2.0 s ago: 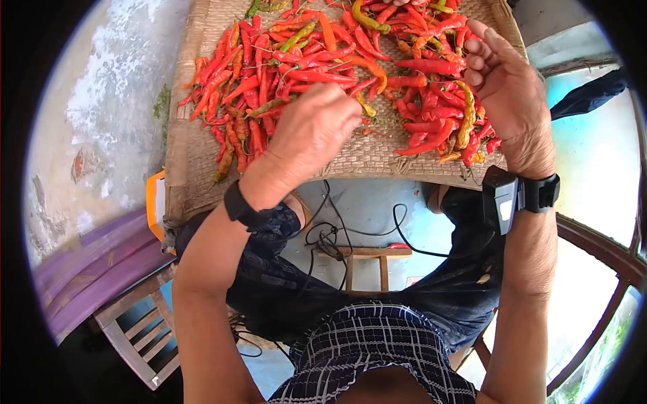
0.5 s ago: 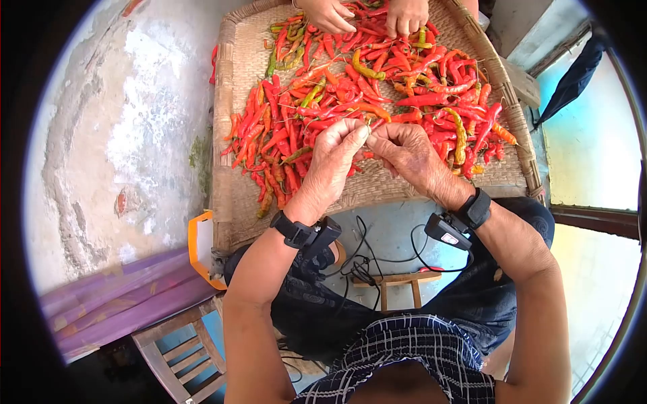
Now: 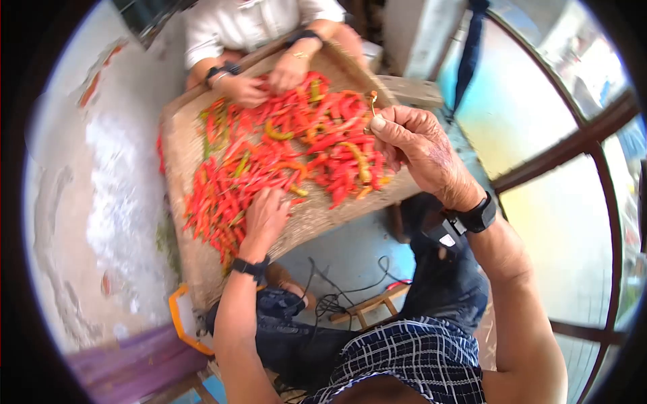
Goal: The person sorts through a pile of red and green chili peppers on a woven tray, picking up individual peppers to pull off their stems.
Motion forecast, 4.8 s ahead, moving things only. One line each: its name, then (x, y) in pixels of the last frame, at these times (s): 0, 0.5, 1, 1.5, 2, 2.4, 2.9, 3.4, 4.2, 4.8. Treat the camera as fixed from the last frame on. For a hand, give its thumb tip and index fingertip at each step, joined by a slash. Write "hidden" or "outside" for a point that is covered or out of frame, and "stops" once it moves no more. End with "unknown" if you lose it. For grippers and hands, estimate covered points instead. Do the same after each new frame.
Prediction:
plump red chili pepper: hidden hidden hidden hidden hidden hidden hidden hidden (261, 181) (282, 180)
left hand: (286, 204)/(281, 195) (290, 213)/(290, 203) (285, 218)/(290, 199) (277, 206)/(274, 189) (256, 178)/(261, 175) (267, 177)/(272, 176) (290, 203)/(299, 181) (287, 193)/(287, 188) (287, 204)/(283, 188) (272, 173)/(275, 168)
right hand: (375, 121)/(374, 141) (553, 256)/(544, 249) (502, 220)/(492, 215) (298, 201)/(298, 195) (284, 198)/(295, 202) (277, 196)/(284, 195) (312, 112)/(303, 133) (294, 196)/(296, 186) (328, 104)/(333, 93) (288, 195)/(282, 180)

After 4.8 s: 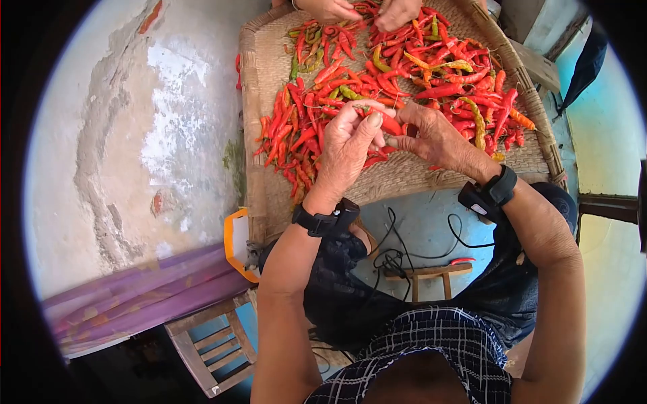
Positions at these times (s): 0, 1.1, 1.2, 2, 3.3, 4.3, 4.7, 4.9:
curved orange chili: (401, 107) (401, 107) (401, 107) (401, 107) (401, 107) (401, 107) (402, 111) (396, 130)
left hand: (380, 114)/(384, 108) (378, 140)/(370, 127) (376, 142)/(368, 131) (385, 154)/(383, 147) (370, 156)/(368, 154) (368, 106)/(364, 93) (395, 96)/(380, 82) (378, 115)/(374, 104)
right hand: (392, 143)/(388, 122) (447, 61)/(435, 77) (459, 59)/(443, 72) (444, 64)/(445, 61) (406, 136)/(401, 136) (444, 63)/(438, 78) (436, 68)/(436, 80) (434, 72)/(430, 83)

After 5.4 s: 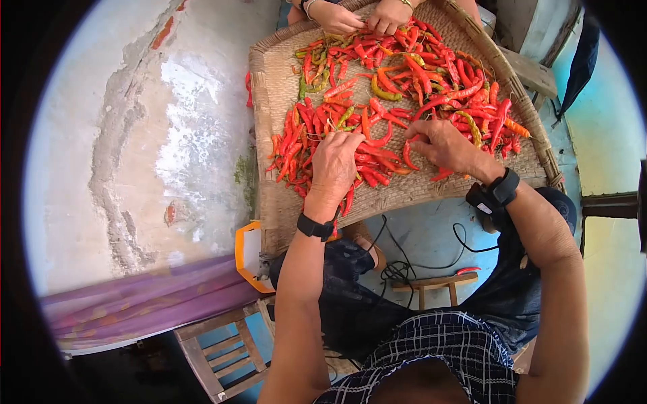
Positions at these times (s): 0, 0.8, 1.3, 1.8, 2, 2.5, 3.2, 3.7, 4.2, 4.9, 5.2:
thick red chili pepper: hidden hidden hidden hidden hidden hidden (390, 158) (386, 150) (455, 60) stops
left hand: (348, 149)/(360, 136) (334, 131)/(335, 116) (381, 133)/(381, 120) (381, 152)/(387, 134) (379, 156)/(389, 138) (387, 141)/(385, 136) (381, 131)/(394, 131) (369, 125)/(387, 121) (380, 171)/(393, 155) (391, 143)/(393, 146) (395, 146)/(397, 153)
right hand: (413, 145)/(413, 140) (418, 139)/(414, 136) (392, 165)/(394, 154) (445, 72)/(439, 88) (418, 108)/(411, 111) (403, 139)/(404, 140) (402, 130)/(400, 126) (392, 164)/(396, 168) (406, 124)/(401, 127) (393, 160)/(400, 157) (399, 161)/(404, 155)

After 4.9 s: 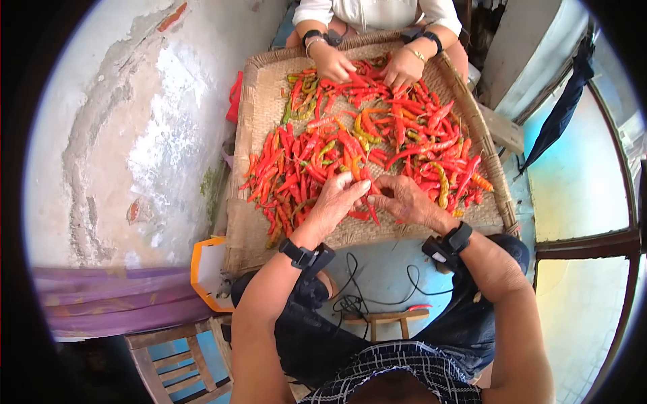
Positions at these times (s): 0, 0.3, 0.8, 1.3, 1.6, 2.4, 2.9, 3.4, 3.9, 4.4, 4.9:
plump orange-red chili: (357, 170) (366, 171) (399, 143) stops
yellow-green chili pepper: hidden hidden hidden (348, 184) (348, 184) (348, 184) (357, 189) (358, 187) (403, 138) (428, 120) (428, 120)
left hand: (369, 184)/(369, 187) (372, 187)/(372, 194) (371, 187)/(370, 196) (323, 167)/(318, 165) (344, 195)/(340, 175) (351, 171)/(355, 171) (365, 189)/(361, 182) (362, 201)/(358, 190) (371, 205)/(373, 189) (375, 209)/(383, 198) (352, 194)/(361, 183)
right hand: (369, 200)/(374, 198) (372, 201)/(377, 196) (401, 153)/(398, 165) (440, 125)/(429, 130) (373, 190)/(370, 191) (419, 130)/(412, 141) (414, 139)/(412, 146) (377, 183)/(376, 191) (404, 150)/(401, 156) (382, 183)/(386, 177) (431, 126)/(423, 133)

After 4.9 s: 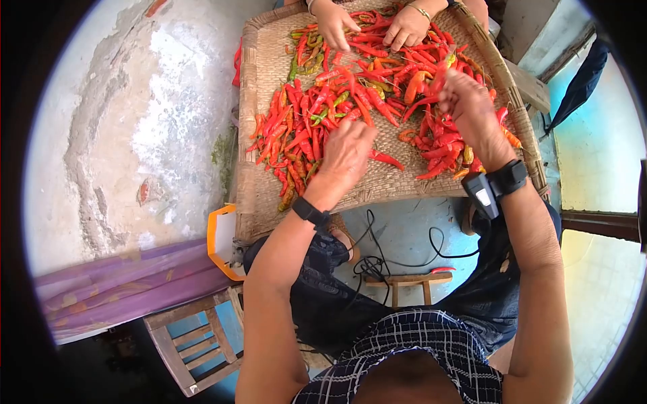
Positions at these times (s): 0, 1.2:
left hand: (367, 147)/(377, 135) (364, 119)/(366, 115)
right hand: (451, 71)/(443, 78) (392, 164)/(394, 160)

